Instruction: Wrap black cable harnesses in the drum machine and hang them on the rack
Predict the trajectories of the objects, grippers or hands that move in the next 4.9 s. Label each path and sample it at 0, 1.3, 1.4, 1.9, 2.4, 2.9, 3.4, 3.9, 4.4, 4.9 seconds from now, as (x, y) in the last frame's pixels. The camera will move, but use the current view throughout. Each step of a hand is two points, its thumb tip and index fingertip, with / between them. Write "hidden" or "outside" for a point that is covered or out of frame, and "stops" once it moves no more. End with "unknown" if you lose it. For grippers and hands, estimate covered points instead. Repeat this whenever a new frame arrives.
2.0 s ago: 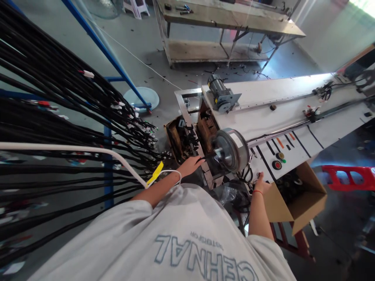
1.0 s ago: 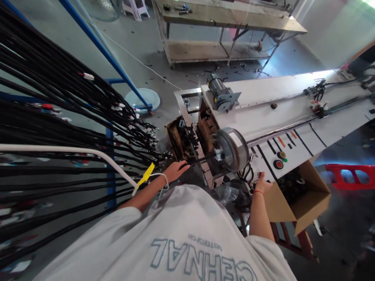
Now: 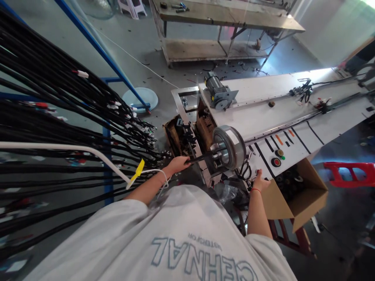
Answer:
black cable harness: (192, 161) (201, 158) (200, 159) (194, 166) (196, 162) (191, 167) (201, 159) (203, 154) (203, 156) (201, 164)
left hand: (189, 163)/(189, 162) (205, 159)/(202, 161) (204, 160)/(201, 162) (200, 159)/(202, 170) (201, 162)/(198, 167) (201, 160)/(201, 167) (208, 156)/(205, 163) (206, 157)/(204, 158) (202, 155)/(196, 162) (213, 152)/(210, 160)

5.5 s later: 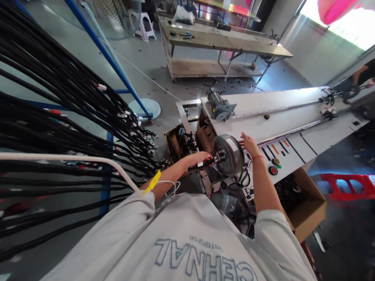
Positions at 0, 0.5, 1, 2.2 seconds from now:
black cable harness: (196, 167) (196, 168) (192, 163) (179, 169)
black scissors: (245, 176) (245, 170) (244, 187) (246, 175)
left hand: (213, 156)/(213, 160) (219, 157)/(215, 154) (213, 150)/(209, 150) (210, 149)/(204, 153)
right hand: (240, 133)/(238, 139) (241, 173)/(247, 172) (245, 187)/(242, 176) (243, 176)/(246, 182)

